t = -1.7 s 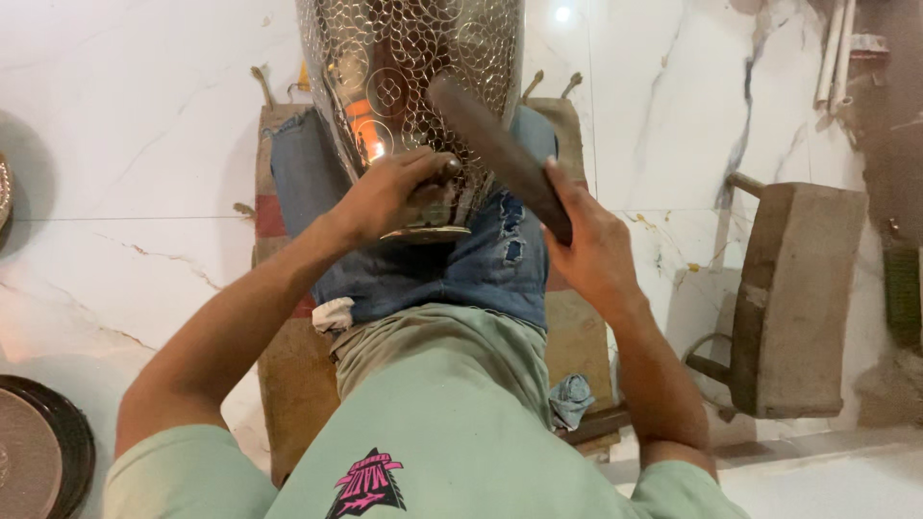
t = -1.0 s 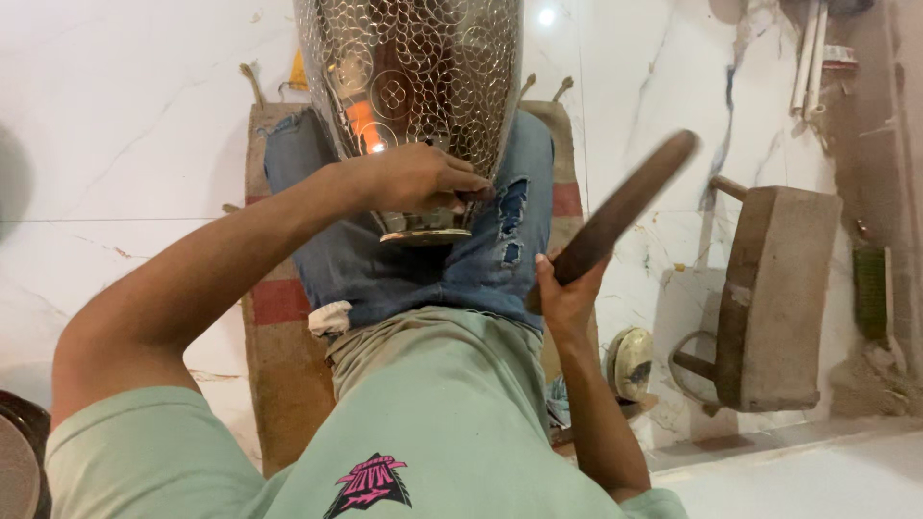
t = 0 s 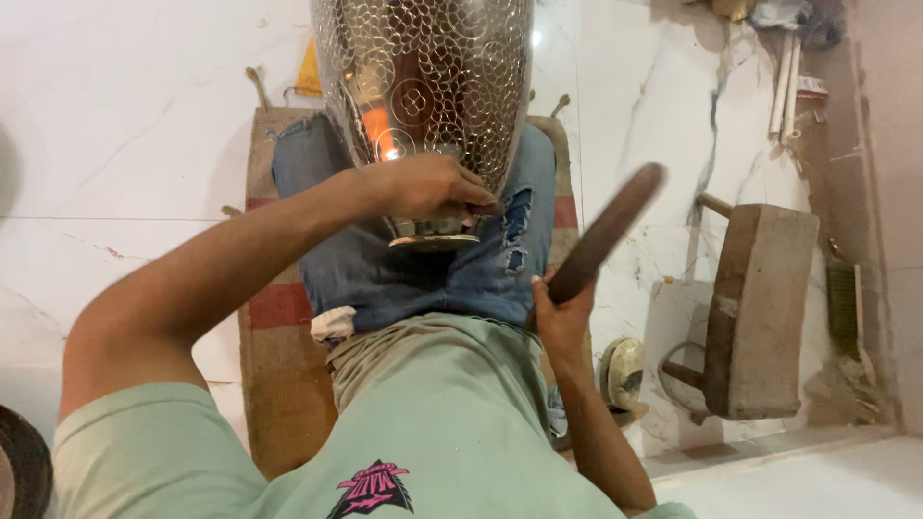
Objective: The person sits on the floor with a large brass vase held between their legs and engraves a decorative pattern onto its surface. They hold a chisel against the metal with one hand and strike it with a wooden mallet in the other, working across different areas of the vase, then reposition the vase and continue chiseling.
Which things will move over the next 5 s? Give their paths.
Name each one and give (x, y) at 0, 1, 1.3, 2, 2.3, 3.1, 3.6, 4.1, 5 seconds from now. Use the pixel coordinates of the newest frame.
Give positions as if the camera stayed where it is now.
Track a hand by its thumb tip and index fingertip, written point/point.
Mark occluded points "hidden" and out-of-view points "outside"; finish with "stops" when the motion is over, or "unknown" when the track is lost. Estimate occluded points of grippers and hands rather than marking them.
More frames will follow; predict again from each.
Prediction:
long dark wooden mallet: (594, 245) (539, 248) (606, 218) (517, 180) (546, 146) (582, 166) (487, 136) (478, 127) (504, 138)
small metal chisel: (486, 208) (485, 212) (472, 190) (400, 195) (435, 156) (453, 174) (390, 179) (379, 204) (390, 178)
left hand: (477, 229)/(507, 209) (469, 233)/(503, 215) (466, 211)/(496, 183) (424, 184)/(408, 175) (446, 185)/(452, 141) (451, 197)/(472, 161) (410, 171)/(396, 158) (399, 182)/(378, 181) (417, 168)/(399, 161)
right hand: (537, 276)/(569, 239) (530, 272)/(561, 256) (534, 254)/(573, 213) (529, 195)/(448, 129) (565, 199)/(567, 123) (552, 217)/(561, 182) (513, 140)/(413, 102) (473, 147)/(377, 124) (530, 148)/(429, 106)

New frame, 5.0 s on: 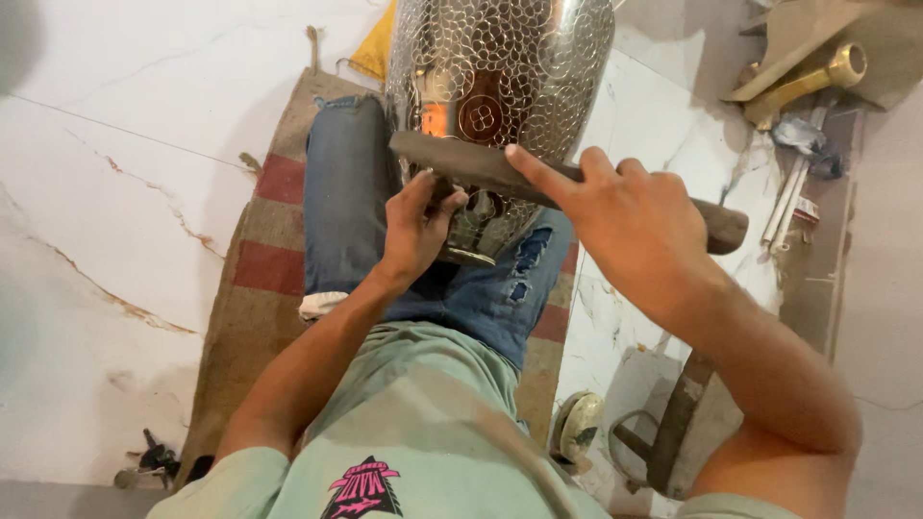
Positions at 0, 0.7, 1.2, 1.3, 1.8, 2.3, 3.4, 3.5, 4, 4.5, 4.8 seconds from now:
large engraved metal vase: (498, 84) (498, 84) (498, 84) (498, 84) (485, 93) (475, 112) (497, 65) stops
small metal chisel: (440, 186) (304, 101) (334, 88) (330, 71) hidden hidden (259, 78) (208, 141) (169, 282) (144, 277) (164, 285)
left hand: (469, 185)/(454, 174) (320, 65)/(325, 75) (386, 62)/(326, 59) (381, 52)/(315, 51) (439, 40)/(437, 88) (411, 49)/(417, 98) (279, 33)/(276, 52) (225, 96)/(222, 110) (183, 240)/(149, 229) (159, 236)/(134, 226) (177, 245)/(153, 239)
right hand: (586, 203)/(511, 137) (536, 286)/(554, 282) (556, 216)/(555, 217) (569, 198)/(571, 199) (592, 110)/(557, 120) (547, 190)/(521, 191) (594, 163)/(592, 166) (578, 193)/(571, 203) (587, 227)/(562, 231) (580, 259)/(620, 264) (534, 266)/(590, 254)

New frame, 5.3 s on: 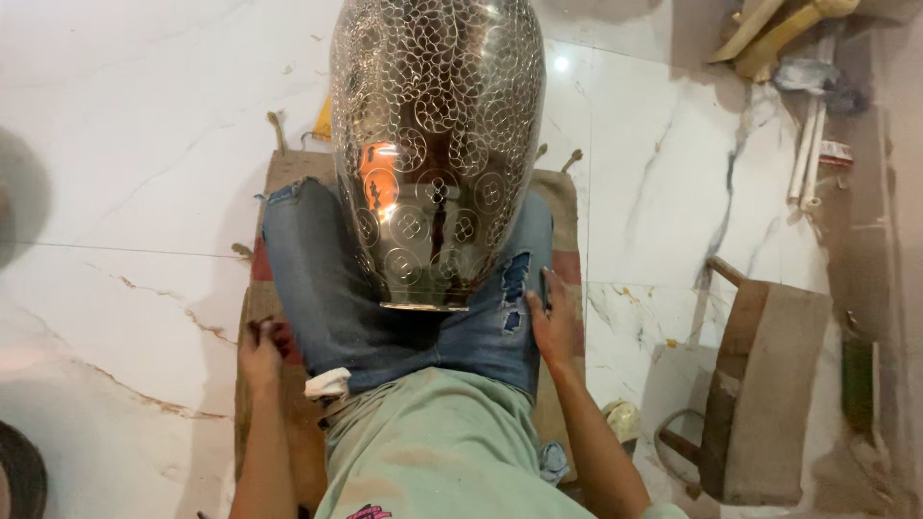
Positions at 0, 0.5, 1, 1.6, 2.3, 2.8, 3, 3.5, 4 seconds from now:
long dark wooden mallet: hidden hidden hidden hidden hidden hidden (543, 311) (588, 208) (541, 80)
small metal chisel: (255, 332) (276, 299) hidden hidden (293, 118) (238, 272) (264, 206) (384, 143) (389, 147)
left hand: (263, 286)/(270, 287) (287, 257)/(288, 252) (274, 48)/(316, 64) (395, 120)/(423, 151) (306, 69)/(310, 73) (242, 236)/(241, 242) (283, 206)/(266, 184) (418, 145)/(385, 124) (416, 148)/(395, 131)
right hand: (527, 283)/(549, 253) (532, 323)/(540, 311) (569, 107)/(536, 108) (531, 108)/(494, 111) (560, 142)/(552, 147) (521, 323)/(533, 319) (527, 314)/(537, 310) (559, 257)/(609, 203) (551, 96)/(470, 41)

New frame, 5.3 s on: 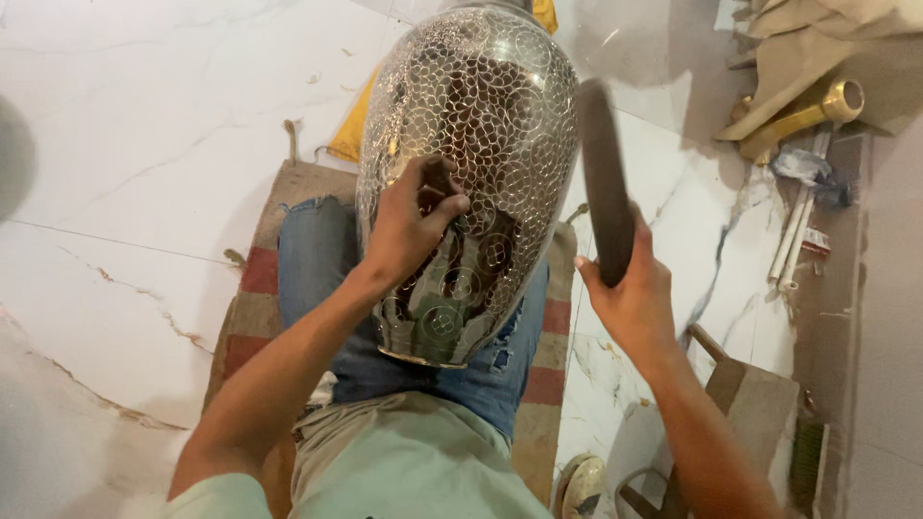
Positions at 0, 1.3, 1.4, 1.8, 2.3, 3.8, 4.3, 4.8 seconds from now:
long dark wooden mallet: (609, 202) (516, 186) (588, 187) (575, 183) (593, 243) (564, 185) (620, 240) (582, 260)
small metal chisel: (437, 179) (428, 220) (437, 211) (480, 196) (493, 201) (459, 205) (506, 237) (466, 203)
left hand: (470, 202)/(462, 166) (449, 219)/(438, 209) (460, 212)/(451, 201) (487, 222)/(487, 200) (506, 222)/(518, 195) (472, 225)/(473, 199) (509, 260)/(530, 237) (480, 229)/(481, 184)
right hand: (584, 258)/(633, 193) (530, 203)/(438, 147) (568, 187)/(476, 132) (584, 221)/(584, 137) (571, 287)/(622, 237) (582, 215)/(538, 137) (584, 284)/(646, 234) (581, 300)/(617, 235)

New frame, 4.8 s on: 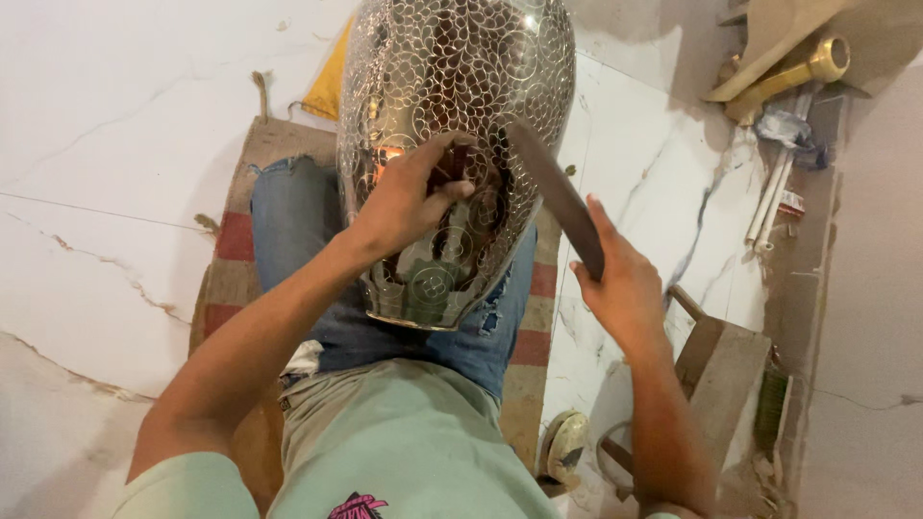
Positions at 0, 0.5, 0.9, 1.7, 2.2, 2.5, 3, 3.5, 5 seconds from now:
long dark wooden mallet: (573, 219) (576, 160) (499, 147) (569, 224) (570, 213) (577, 170) (537, 159) (595, 186) (586, 167)
small metal chisel: (456, 159) (437, 167) (417, 185) (503, 203) (477, 175) (483, 178) (406, 201) (461, 176) (444, 177)
left hand: (470, 187)/(471, 139) (454, 185)/(448, 149) (440, 191)/(426, 171) (499, 234)/(520, 208) (484, 203)/(495, 163) (476, 204)/(492, 168) (434, 202)/(414, 182) (468, 203)/(472, 166) (452, 204)/(446, 166)
right hand: (570, 260)/(609, 193) (580, 173)/(528, 91) (533, 165)/(441, 100) (566, 263)/(621, 215) (569, 259)/(596, 197) (580, 220)/(617, 140) (538, 165)/(444, 112) (592, 199)/(572, 118) (589, 192)/(531, 112)

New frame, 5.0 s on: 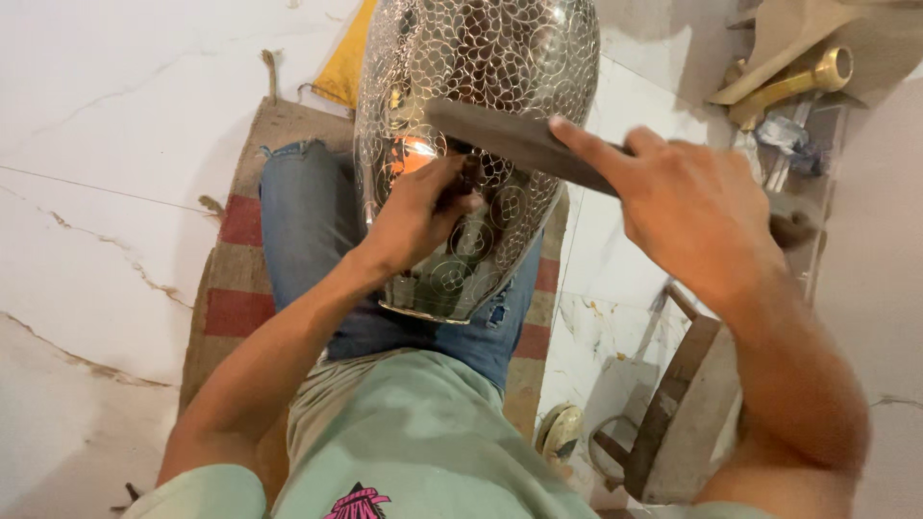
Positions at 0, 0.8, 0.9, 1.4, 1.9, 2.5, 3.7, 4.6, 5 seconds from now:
long dark wooden mallet: (613, 167) (546, 159) (565, 156) (617, 198) (574, 228) (584, 130) (590, 135) (593, 278) (575, 202)
small metal chisel: (464, 170) (444, 189) (453, 186) (499, 203) (481, 178) (460, 182) (447, 194) (494, 178) (477, 185)
left hand: (471, 198)/(467, 159) (462, 204)/(451, 180) (470, 203)/(467, 175) (501, 232)/(523, 202) (486, 210)/(496, 164) (471, 202)/(470, 165) (464, 209)/(460, 181) (504, 220)/(519, 182) (481, 208)/(490, 169)
right hand: (613, 192)/(563, 110) (566, 175)/(492, 92) (603, 185)/(533, 114) (585, 266)/(609, 206) (568, 278)/(610, 218) (593, 214)/(578, 122) (603, 211)/(580, 124) (552, 311)/(614, 283) (602, 252)/(596, 178)

